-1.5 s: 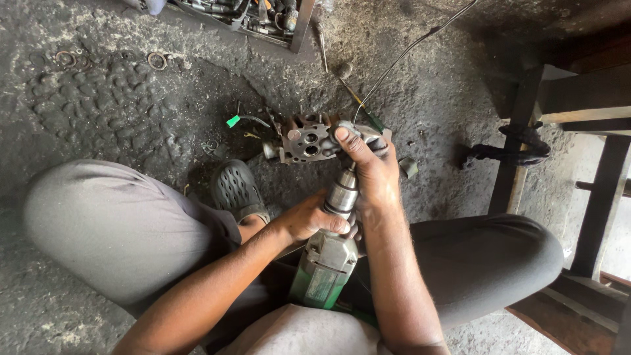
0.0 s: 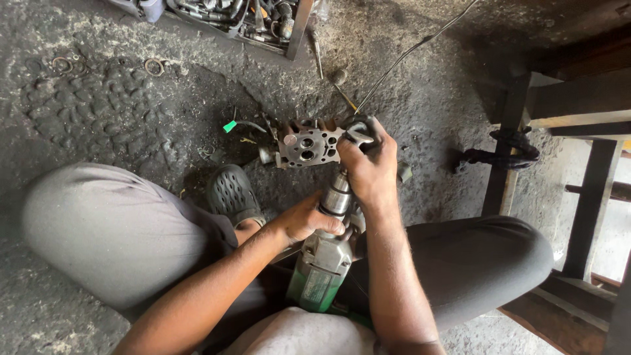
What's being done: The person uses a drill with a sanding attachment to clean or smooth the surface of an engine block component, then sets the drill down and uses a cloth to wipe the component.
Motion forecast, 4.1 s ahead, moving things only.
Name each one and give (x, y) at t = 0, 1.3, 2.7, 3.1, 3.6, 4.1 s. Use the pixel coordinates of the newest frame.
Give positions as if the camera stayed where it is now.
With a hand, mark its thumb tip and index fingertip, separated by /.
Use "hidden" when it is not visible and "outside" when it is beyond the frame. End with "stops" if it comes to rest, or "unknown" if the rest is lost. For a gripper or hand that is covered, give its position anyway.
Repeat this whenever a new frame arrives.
green and silver electric drill: (323, 261) (328, 272) (329, 280) stops
metal engine valve: (355, 141) (368, 189) (363, 198) stops
small dark sandpaper scrap: (361, 129) (373, 161) (384, 170) (376, 167) (377, 171) (384, 165)
left hand: (341, 229)/(351, 217) (332, 271)/(348, 263) (331, 278)/(379, 231) (333, 278)/(364, 256) (331, 276)/(374, 235) (329, 278)/(370, 238)
right hand: (343, 142)/(344, 131) (387, 161)/(374, 165) (397, 170)/(392, 165) (387, 169)/(382, 162) (389, 174)/(386, 166) (399, 181)/(403, 180)

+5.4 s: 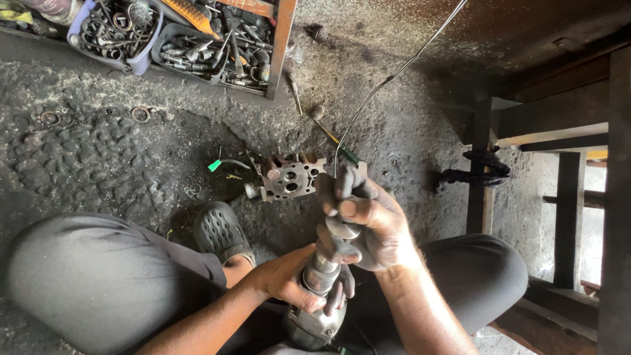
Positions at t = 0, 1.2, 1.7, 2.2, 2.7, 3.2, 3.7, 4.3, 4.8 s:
green and silver electric drill: (315, 316) (322, 313) (317, 301) (317, 292) stops
metal engine valve: (340, 230) (326, 236) (328, 204) (331, 181) stops
small dark sandpaper scrap: (340, 207) hidden hidden hidden hidden hidden hidden (316, 177) (318, 173)
left hand: (320, 310)/(356, 263) (324, 307)/(350, 280) (318, 285)/(338, 260) (327, 258)/(333, 245) stops
right hand: (348, 207)/(341, 204) (330, 211)/(320, 205) (383, 161)/(347, 170) (318, 191)/(319, 175) (313, 194)/(313, 180) (315, 195)/(316, 180) (319, 186)/(317, 175) (310, 179)/(306, 184) (313, 175)/(305, 181)

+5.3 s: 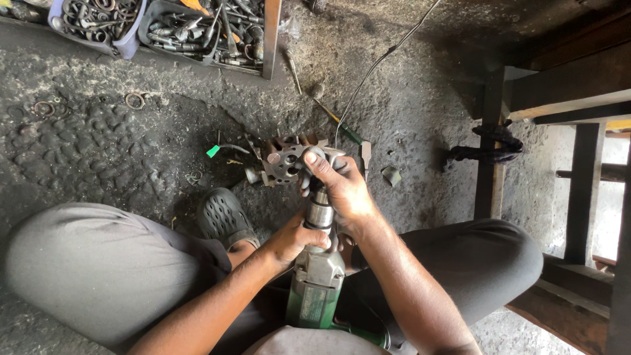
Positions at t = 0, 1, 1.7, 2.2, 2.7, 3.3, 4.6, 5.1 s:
green-backed reddish sandpaper piece: (391, 175) (391, 175) (391, 175) hidden hidden (392, 106) (336, 145) (343, 151)
left hand: (326, 241)/(335, 226) (326, 242)/(335, 229) (325, 245)/(333, 236) (328, 246)/(334, 238) (324, 248)/(333, 236) (321, 243)/(329, 241) (321, 245)/(328, 233) (321, 245)/(326, 236)
right hand: (310, 154)/(304, 164) (313, 147)/(307, 162) (350, 144)/(311, 131) (378, 142)/(374, 142) (377, 175)/(390, 178) (415, 118)/(392, 108) (338, 157)/(336, 125) (339, 167)/(330, 152)

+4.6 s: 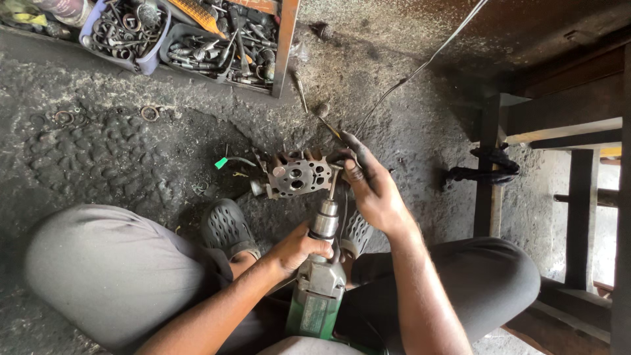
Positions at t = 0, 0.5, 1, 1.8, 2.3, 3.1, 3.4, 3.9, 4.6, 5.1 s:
metal engine valve: (334, 176) (333, 175) (333, 174) (328, 176) (328, 180) (324, 182) (323, 183) (327, 177) (328, 167) (328, 166)
green-backed reddish sandpaper piece: (345, 155) (351, 161) (344, 159) (334, 161) (334, 163) (328, 164) (329, 165) (315, 185) stops
right hand: (348, 166)/(346, 136) (348, 175)/(340, 161) (335, 180)/(330, 170) (331, 171)/(323, 166) (338, 180)/(328, 164) (332, 175)/(321, 167) (328, 172)/(325, 168) (331, 180)/(313, 177) (326, 171)/(312, 182) (325, 172)/(310, 180)

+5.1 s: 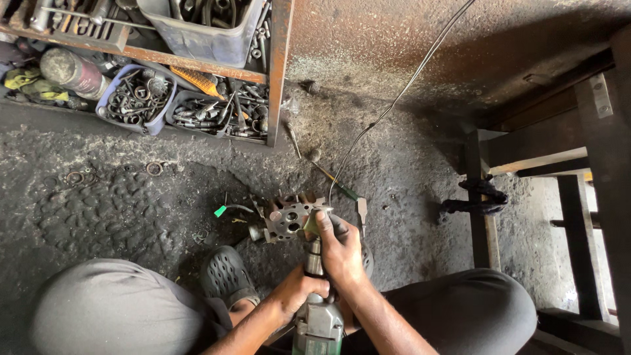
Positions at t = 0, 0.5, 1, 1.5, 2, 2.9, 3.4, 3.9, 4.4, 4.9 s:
green and silver electric drill: (319, 323) (321, 324) (321, 323) (320, 324) (320, 326) (325, 336) (348, 348) (344, 354) outside outside
metal engine valve: (322, 209) (323, 211) (324, 208) (326, 217) (325, 219) (339, 230) (349, 263) (365, 313) hidden hidden
green-backed reddish sandpaper piece: (311, 225) (313, 228) (315, 222) (334, 202) (341, 202) (336, 213) hidden hidden hidden hidden
left hand: (324, 287)/(330, 281) (325, 287)/(331, 279) (326, 288)/(334, 282) (328, 291)/(332, 286) (328, 294)/(334, 282) (334, 315)/(348, 293) outside/(364, 318) outside/(370, 338) outside outside
right hand: (319, 216)/(306, 224) (317, 221)/(309, 225) (321, 212)/(312, 217) (333, 212)/(329, 193) (350, 210)/(339, 203) (345, 233)/(332, 228) (362, 311)/(355, 305) (337, 312)/(344, 300) (349, 341)/(330, 316) (320, 335)/(315, 312)

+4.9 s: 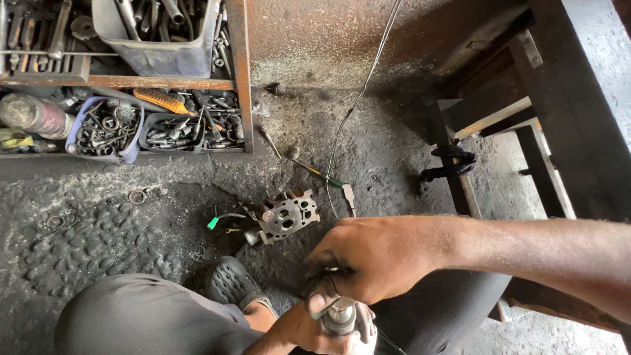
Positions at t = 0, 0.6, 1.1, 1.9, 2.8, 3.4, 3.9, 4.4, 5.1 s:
green and silver electric drill: (345, 333) (330, 309) (299, 265) (296, 265) (295, 266) (304, 276) (311, 267) (315, 230) (381, 189)
metal engine valve: hidden (299, 220) (210, 187) (223, 202) (225, 202) (244, 192) (254, 196) (171, 181) (224, 172)
left hand: (357, 345)/(365, 335) (326, 282)/(322, 250) (257, 217)/(257, 215) (268, 221)/(262, 218) (272, 218)/(262, 222) (281, 215)/(280, 220) (282, 210)/(273, 202) (189, 182)/(200, 179) (233, 187)/(239, 170)
right hand: (316, 300)/(309, 285) (406, 291)/(384, 261) (344, 303)/(345, 264) (342, 283)/(324, 251) (333, 298)/(324, 248) (350, 311)/(333, 274) (355, 286)/(340, 258) (368, 244)/(351, 231) (407, 212)/(400, 204)

